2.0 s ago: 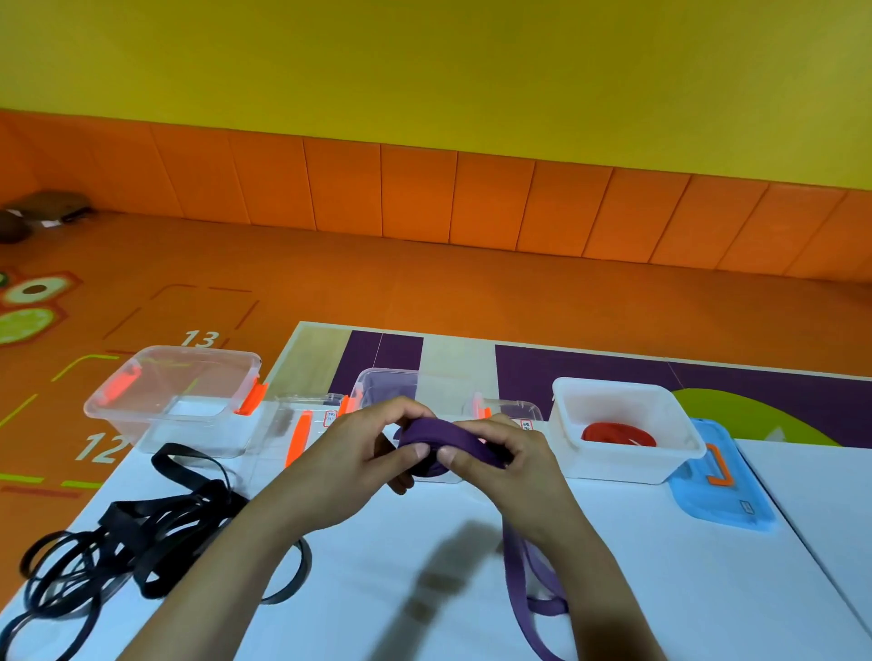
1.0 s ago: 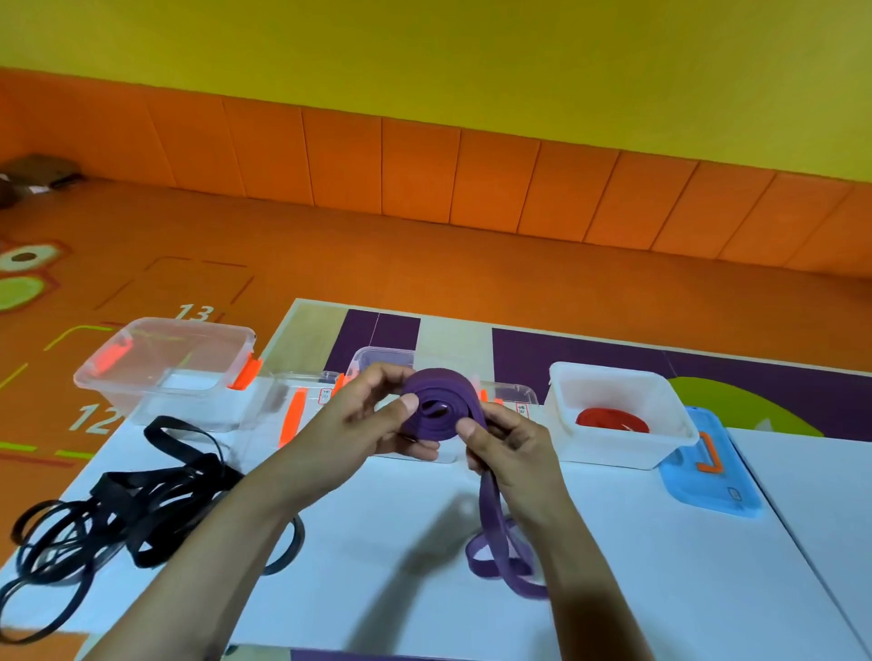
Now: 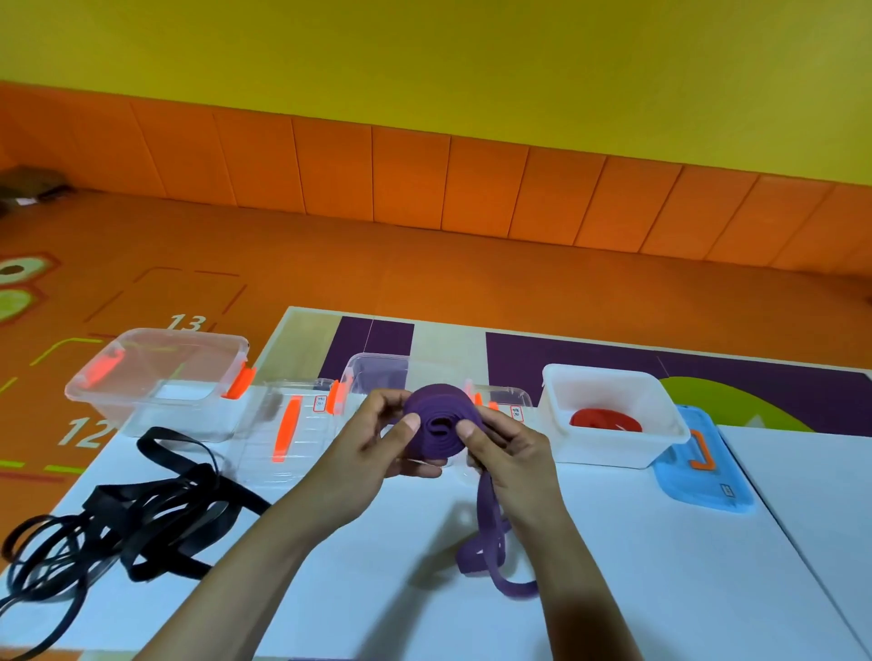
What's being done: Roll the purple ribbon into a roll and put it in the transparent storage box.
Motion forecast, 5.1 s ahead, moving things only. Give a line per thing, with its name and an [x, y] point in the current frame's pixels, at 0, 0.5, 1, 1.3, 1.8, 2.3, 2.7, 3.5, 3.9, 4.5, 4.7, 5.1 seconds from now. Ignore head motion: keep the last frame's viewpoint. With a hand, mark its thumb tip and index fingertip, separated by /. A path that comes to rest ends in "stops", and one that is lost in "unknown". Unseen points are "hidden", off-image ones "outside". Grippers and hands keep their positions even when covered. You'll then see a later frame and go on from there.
purple ribbon: [439, 423] [440, 442] [459, 420] [451, 439] [445, 421] [434, 435] [444, 408] [442, 409] [436, 407] [400, 397] [381, 377] [354, 357]
left hand: [411, 418]/[421, 407] [429, 436]/[425, 424] [430, 422]/[433, 413] [442, 445]/[436, 417] [427, 408]/[428, 396] [429, 422]/[433, 405] [418, 397]/[421, 391] [414, 391]/[417, 384] [402, 395]/[410, 394] [387, 366]/[392, 370] [366, 348]/[370, 349] [330, 327]/[333, 335]
right hand: [458, 426]/[454, 408] [458, 446]/[457, 422] [490, 432]/[479, 409] [476, 446]/[475, 417] [465, 430]/[462, 417] [460, 435]/[457, 424] [474, 414]/[468, 401] [463, 407]/[459, 398] [459, 417]/[458, 402] [454, 465]/[454, 458] [444, 520]/[444, 508] [468, 536]/[461, 530]

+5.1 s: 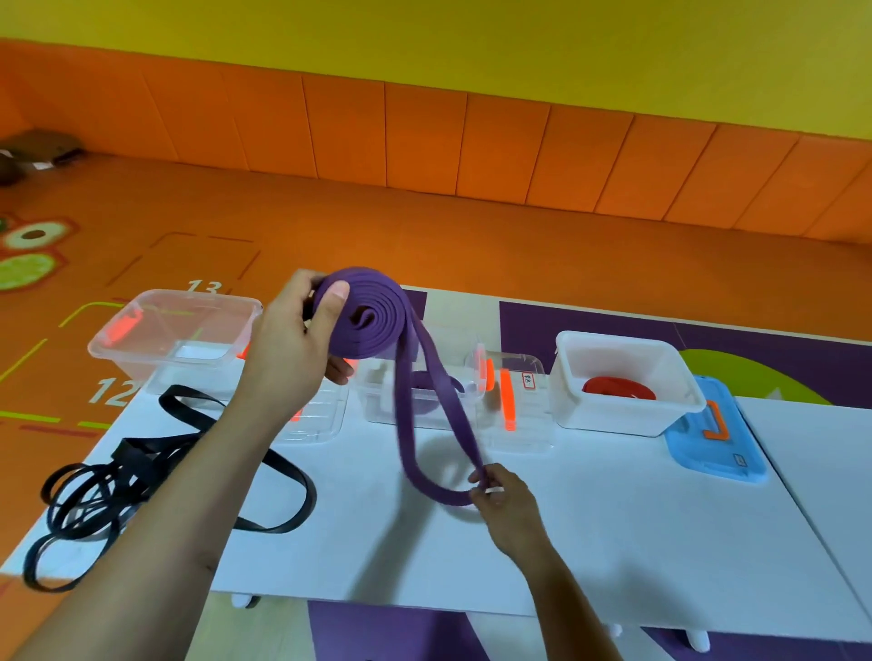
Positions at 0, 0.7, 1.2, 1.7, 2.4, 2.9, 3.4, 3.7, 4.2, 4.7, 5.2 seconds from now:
purple ribbon: [364, 315] [344, 313] [376, 336] [440, 394] [448, 387] [432, 408] [458, 375] [450, 399] [470, 383] [465, 457] [468, 420]
left hand: [338, 280]/[342, 290] [311, 282]/[317, 290] [349, 305]/[358, 313] [437, 374]/[440, 372] [425, 358]/[434, 362] [437, 383]/[439, 375] [429, 367]/[428, 374] [427, 389]/[420, 384] [447, 374]/[446, 374] [473, 432]/[465, 431] [461, 421]/[457, 426]
right hand: [476, 493]/[469, 488] [513, 477]/[505, 476] [529, 490]/[523, 512] [511, 358]/[489, 356] [478, 389]/[474, 380] [462, 398]/[457, 389] [491, 359]/[470, 363] [478, 385]/[467, 386] [514, 371]/[495, 382] [487, 417]/[481, 433] [511, 407]/[514, 394]

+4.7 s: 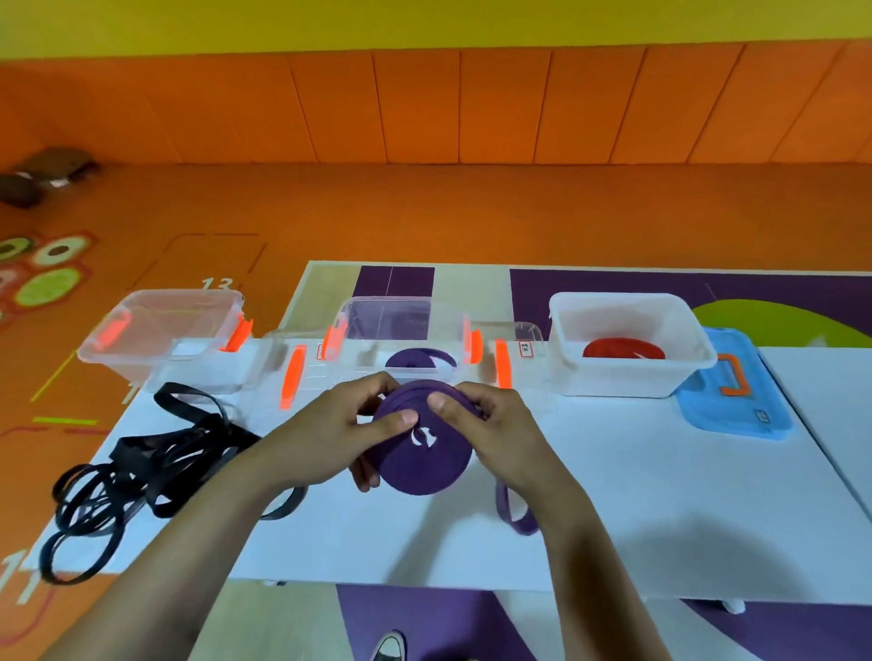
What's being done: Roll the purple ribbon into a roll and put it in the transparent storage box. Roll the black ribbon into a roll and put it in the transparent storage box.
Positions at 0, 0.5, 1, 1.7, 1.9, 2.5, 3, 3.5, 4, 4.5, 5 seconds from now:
purple ribbon: [422, 438] [433, 397] [392, 392] [406, 337] [408, 355] [404, 351] [401, 358] stops
wide black ribbon: [185, 454] [185, 454] [185, 454] [185, 454] [185, 454] [185, 454] [185, 454] [185, 454] [214, 456] [217, 448] [189, 401]
left hand: [415, 412]/[410, 411] [414, 400]/[415, 406] [374, 399]/[357, 384] [389, 338]/[389, 346] [392, 347]/[385, 350] [385, 350]/[387, 347] [309, 425]/[313, 421] [170, 504]/[176, 495] [122, 501]/[148, 470] [103, 529]/[126, 501] [122, 464]/[131, 429]
right hand: [432, 394]/[431, 413] [468, 381]/[472, 367] [419, 391]/[420, 372] [408, 329]/[420, 338] [405, 354]/[427, 356] [408, 350]/[421, 336] [352, 402]/[362, 376] [225, 463]/[237, 438] [152, 510]/[167, 446] [205, 456]/[200, 442] [146, 328]/[114, 288]

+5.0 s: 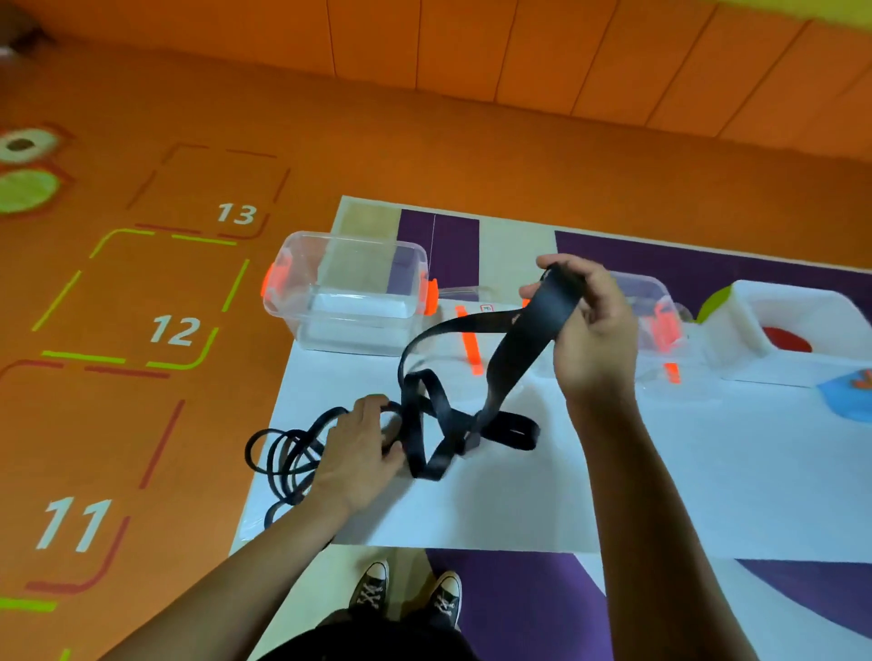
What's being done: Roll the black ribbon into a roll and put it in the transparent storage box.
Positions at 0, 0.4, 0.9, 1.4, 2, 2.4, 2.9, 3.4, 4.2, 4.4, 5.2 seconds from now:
wide black ribbon: [490, 382] [479, 366] [472, 313] [498, 338] [523, 406] [496, 388] [459, 389] [441, 338] [437, 335] [454, 329] [457, 333]
left hand: [398, 442]/[389, 403] [494, 351]/[494, 281] [475, 206]/[477, 183] [404, 203]/[408, 190] [426, 287]/[423, 281] [416, 306]/[414, 290] [440, 331]/[447, 304] [424, 301]/[425, 302] [441, 338]/[460, 310] [433, 329]/[449, 304] [479, 325]/[475, 333]
right hand: [559, 313]/[546, 265] [495, 294]/[479, 260] [431, 340]/[424, 315] [573, 437]/[564, 434] [658, 366]/[640, 351] [592, 387]/[582, 371] [485, 324]/[464, 328] [451, 339]/[451, 354] [456, 317]/[472, 373] [466, 326]/[449, 329] [444, 333]/[449, 321]

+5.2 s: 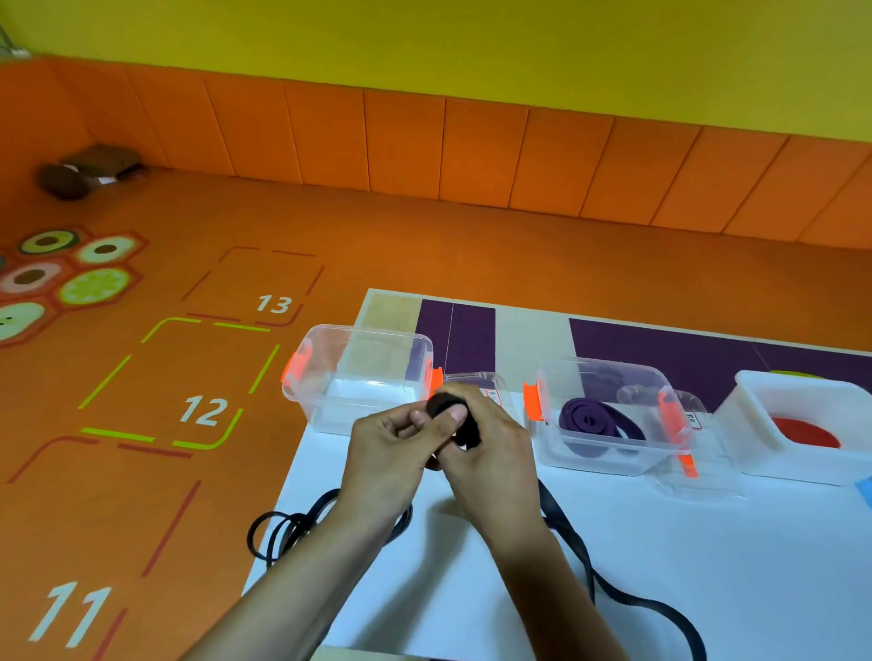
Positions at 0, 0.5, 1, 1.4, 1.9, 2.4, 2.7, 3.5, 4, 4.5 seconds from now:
wide black ribbon: [452, 418] [443, 429] [442, 414] [441, 423] [430, 397] [434, 403] [457, 408] [461, 406] [465, 436] [451, 409]
left hand: [457, 412]/[456, 420] [459, 433]/[458, 425] [460, 414]/[458, 403] [457, 440]/[456, 409] [437, 401]/[437, 381] [442, 403]/[439, 387] [460, 425]/[455, 407] [467, 416]/[459, 400] [451, 449]/[461, 412] [428, 409]/[435, 381]
right hand: [427, 419]/[432, 408] [431, 446]/[414, 383] [427, 425]/[437, 368] [452, 434]/[425, 366] [454, 405]/[445, 384] [443, 417]/[435, 397] [468, 426]/[460, 401] [465, 416]/[459, 390] [451, 456]/[452, 429] [462, 431]/[458, 401]

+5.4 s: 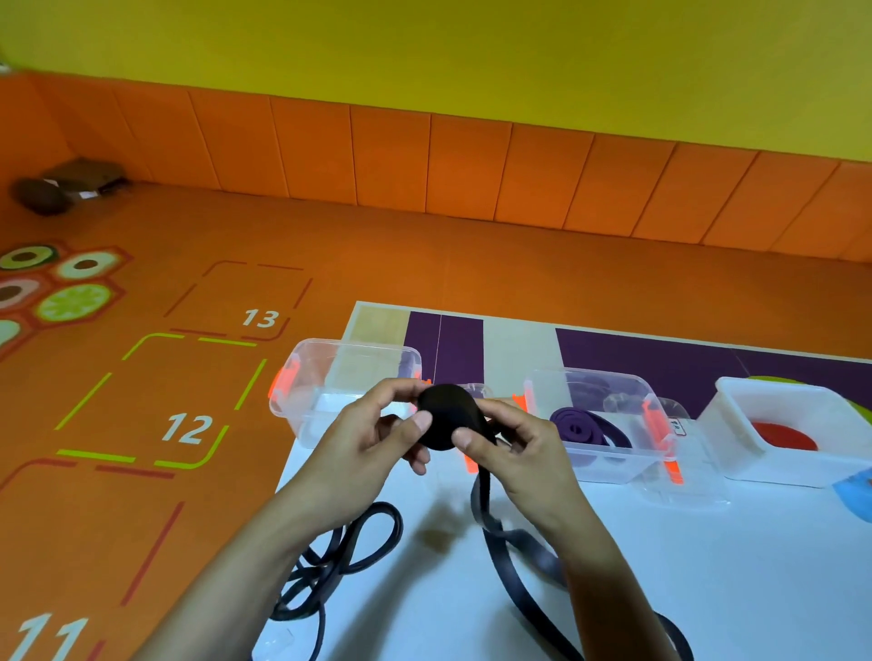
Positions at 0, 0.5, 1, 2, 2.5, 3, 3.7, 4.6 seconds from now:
wide black ribbon: [448, 417] [452, 406] [442, 430] [450, 415] [445, 391] [442, 377] [438, 406] [448, 412]
left hand: [424, 412]/[432, 392] [439, 423]/[440, 403] [434, 428]/[440, 404] [428, 411]/[432, 392] [421, 404]/[422, 384] [420, 376]/[420, 352] [420, 393]/[418, 355] [427, 413]/[427, 400]
right hand: [458, 433]/[455, 405] [473, 418]/[460, 401] [451, 435]/[445, 412] [458, 433]/[456, 413] [462, 408]/[458, 385] [450, 387]/[455, 352] [459, 410]/[452, 401] [467, 407]/[460, 394]

